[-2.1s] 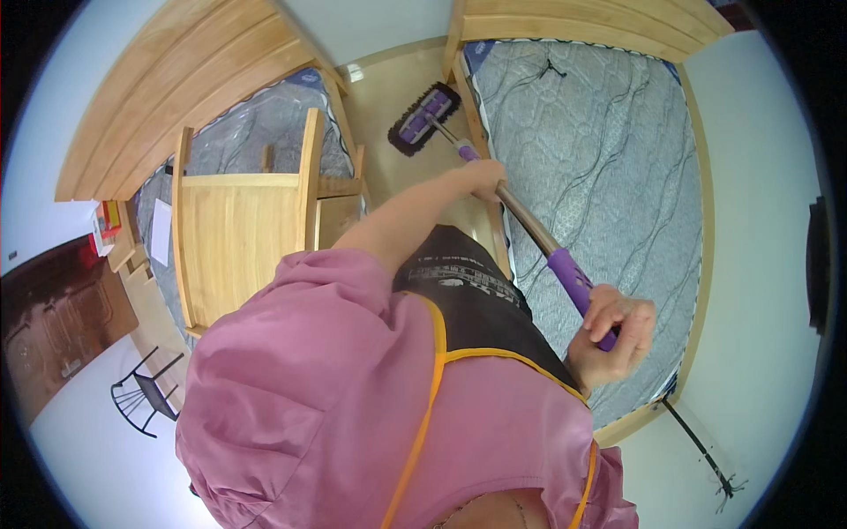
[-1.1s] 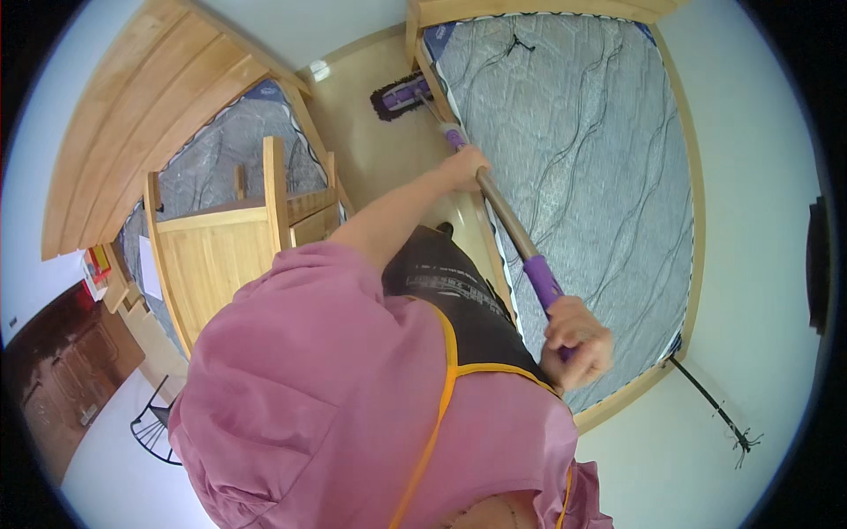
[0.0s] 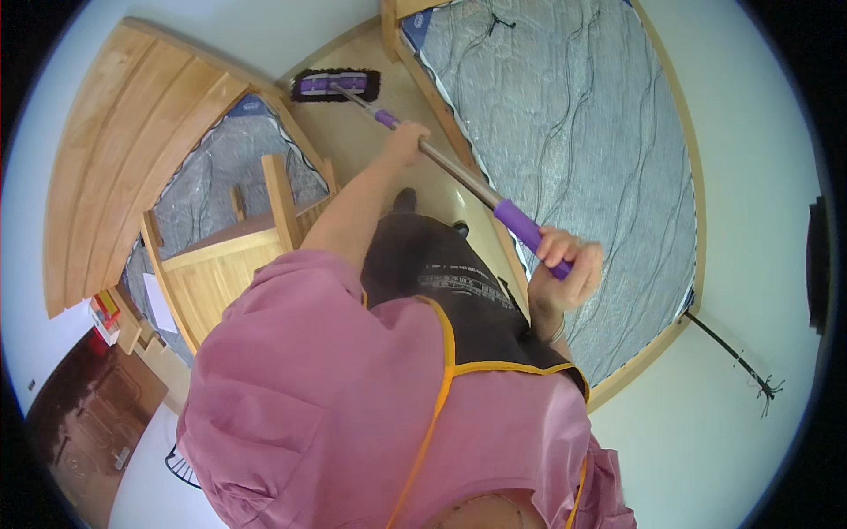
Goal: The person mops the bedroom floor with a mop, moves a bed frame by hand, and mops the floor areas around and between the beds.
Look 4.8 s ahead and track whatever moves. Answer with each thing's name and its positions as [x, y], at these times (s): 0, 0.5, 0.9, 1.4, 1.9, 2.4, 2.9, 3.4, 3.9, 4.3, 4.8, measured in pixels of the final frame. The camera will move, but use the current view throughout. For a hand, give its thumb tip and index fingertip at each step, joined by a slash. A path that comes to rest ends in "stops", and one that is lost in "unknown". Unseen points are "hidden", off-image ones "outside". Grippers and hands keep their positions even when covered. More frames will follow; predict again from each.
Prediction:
purple flat mop with metal handle: [388, 120] [426, 190] [554, 325] [569, 363] [521, 257] [548, 320] [556, 441] [551, 441] [540, 343] [494, 257] [493, 347]
left hand: [421, 154]/[426, 138] [438, 194]/[437, 187] [542, 314]/[546, 309] [546, 359]/[552, 350] [483, 241]/[483, 236] [506, 326]/[504, 320] [511, 444]/[511, 436] [499, 432]/[507, 430] [486, 353]/[495, 344] [443, 270]/[452, 260] [435, 387]/[435, 389]
right hand: [594, 250]/[569, 261] [589, 333]/[577, 350] [641, 461]/[631, 465] [613, 508]/[610, 497] [545, 385]/[550, 388] [557, 439]/[547, 446] [535, 521]/[526, 527] outside [530, 464]/[527, 463] [501, 372]/[499, 370] [423, 476]/[423, 475]

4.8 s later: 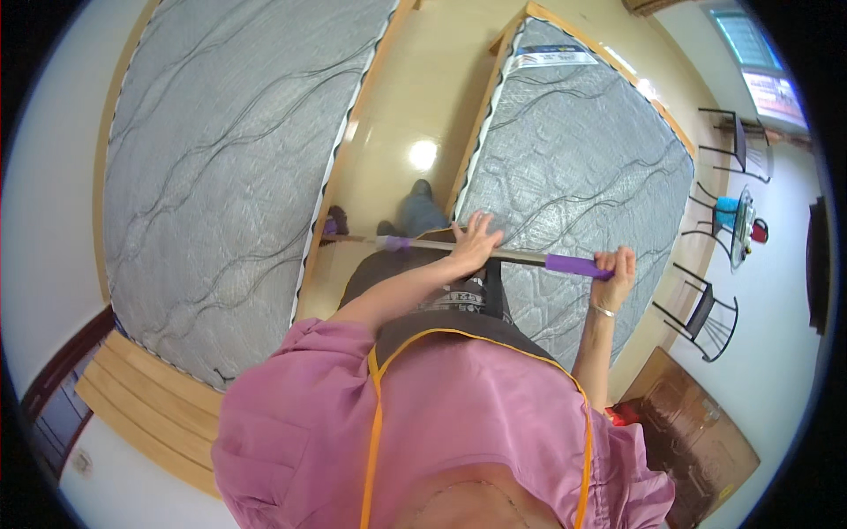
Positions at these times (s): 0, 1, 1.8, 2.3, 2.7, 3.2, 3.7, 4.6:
purple flat mop with metal handle: [394, 243] [449, 98] [472, 193] [474, 88] [493, 2] outside outside [502, 120]
left hand: [492, 246]/[495, 242] [467, 160]/[468, 158] [535, 267]/[527, 261] [500, 165]/[502, 141] [481, 152]/[469, 109] [333, 208]/[307, 196] [367, 157]/[354, 146] [519, 177]/[522, 188]
right hand: [620, 248]/[618, 249] [518, 271]/[497, 269] [562, 407]/[572, 364] [505, 251]/[520, 216] [528, 104]/[536, 84] [572, 94]/[576, 71] [562, 45]/[564, 47] [656, 369]/[653, 320]

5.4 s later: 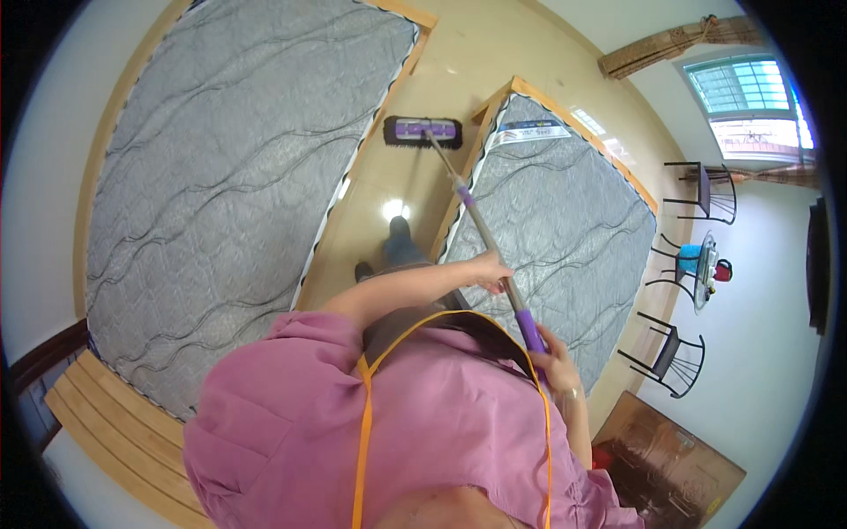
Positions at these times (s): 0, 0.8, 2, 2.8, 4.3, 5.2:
purple flat mop with metal handle: [464, 194] [510, 65] [518, 74] [521, 74] stops
left hand: [510, 285]/[505, 283] [314, 267]/[312, 279] [358, 264]/[354, 267] [348, 301]/[340, 300] [339, 278]/[330, 282] [388, 43]/[380, 51]
right hand: [529, 358]/[534, 327] [564, 124]/[564, 123] [586, 156]/[589, 149] [594, 157]/[600, 153] [515, 127]/[518, 106] [557, 130]/[558, 127]

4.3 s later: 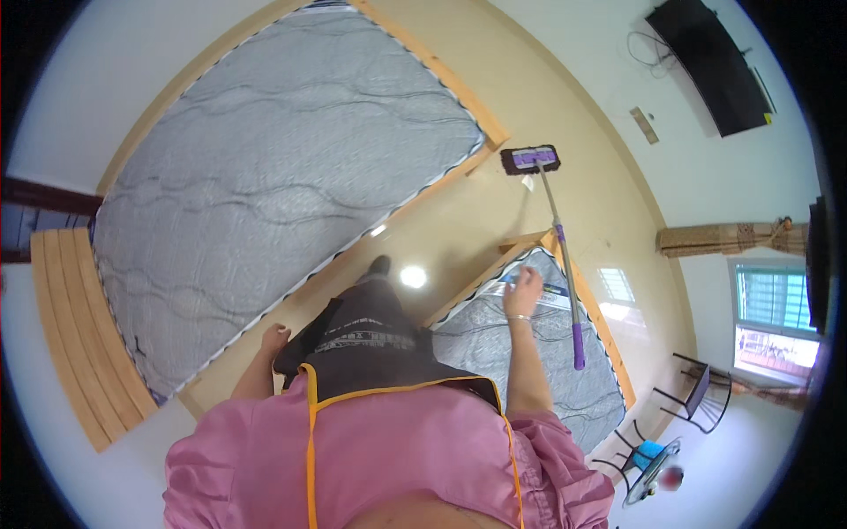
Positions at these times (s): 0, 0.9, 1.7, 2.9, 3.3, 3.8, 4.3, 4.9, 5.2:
wooden bed with gray mattress: [265, 179] [265, 179] [265, 179] [258, 182] [333, 156] [376, 119] [382, 115] [372, 126] [368, 122]
left hand: [290, 331]/[284, 329] [441, 143]/[433, 146] [466, 149]/[460, 159] [453, 95]/[448, 95] [484, 77]/[477, 77] [507, 63]/[501, 62] [508, 72]/[503, 71] [505, 87]/[500, 87] [503, 93]/[498, 93]
right hand: [511, 285]/[524, 267] [563, 297]/[567, 293] [531, 71]/[528, 67] [397, 33]/[399, 33] [421, 2]/[424, 2] outside outside [425, 15]/[431, 16] [427, 17]/[433, 19]

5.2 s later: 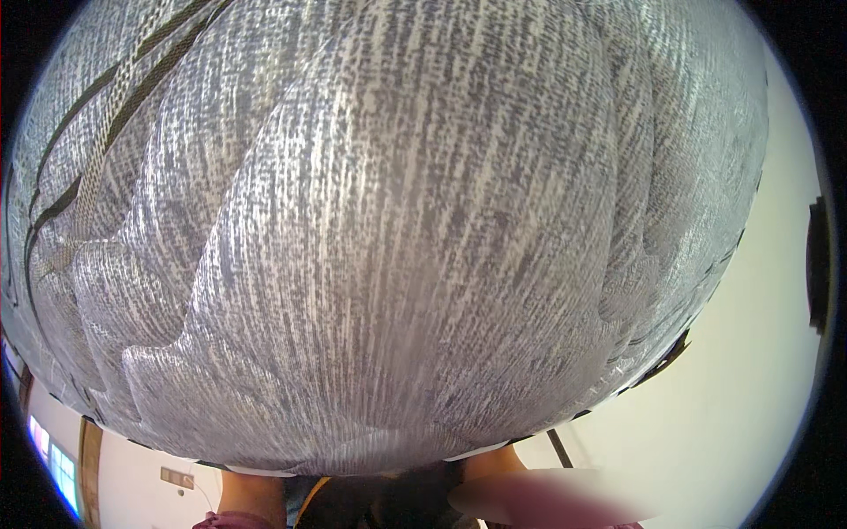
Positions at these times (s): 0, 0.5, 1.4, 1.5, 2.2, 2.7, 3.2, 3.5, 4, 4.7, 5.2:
wooden bed with gray mattress: [384, 172] [423, 143] hidden hidden hidden hidden hidden hidden hidden hidden hidden
left hand: [234, 416]/[243, 408] [218, 388]/[228, 379] [192, 398]/[208, 379] [186, 400]/[200, 382] [220, 406]/[237, 382] [232, 364]/[236, 333] [223, 400]/[224, 361] [238, 400]/[238, 366] [222, 390]/[228, 352] [205, 383]/[213, 354] [221, 462]/[229, 444]
right hand: [451, 417]/[443, 416] [443, 406]/[432, 402] [438, 418]/[439, 402] [427, 414]/[433, 400] [454, 361]/[440, 340] [479, 384]/[462, 354] [484, 399]/[462, 372] [490, 403]/[462, 394] [467, 394]/[454, 371] [472, 383]/[453, 357] [499, 385]/[490, 386]

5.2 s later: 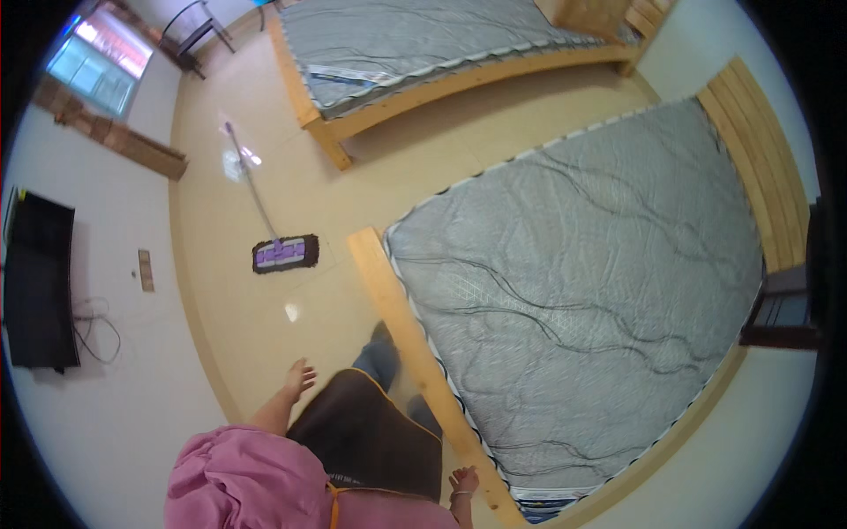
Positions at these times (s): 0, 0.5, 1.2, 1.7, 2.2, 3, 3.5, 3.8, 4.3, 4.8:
purple flat mop with metal handle: [245, 164] [245, 164] [245, 164] [266, 213] [268, 231] [226, 228] [241, 187] [230, 239] [310, 190] [413, 133]
left hand: [303, 359]/[306, 360] [291, 361]/[293, 359] [258, 320]/[258, 320] [287, 245]/[280, 247] [280, 235]/[280, 238] [227, 190]/[224, 193] [190, 154]/[189, 168] [242, 248]/[240, 250] [346, 272]/[335, 256] [402, 274]/[405, 258]
right hand: [474, 464]/[464, 467] [431, 427]/[430, 430] [419, 256]/[438, 250] [427, 250]/[443, 253] [418, 252]/[436, 252] [416, 252]/[425, 246] [190, 226]/[202, 181] [39, 307]/[43, 264] [43, 373]/[52, 368] [251, 311]/[249, 289]

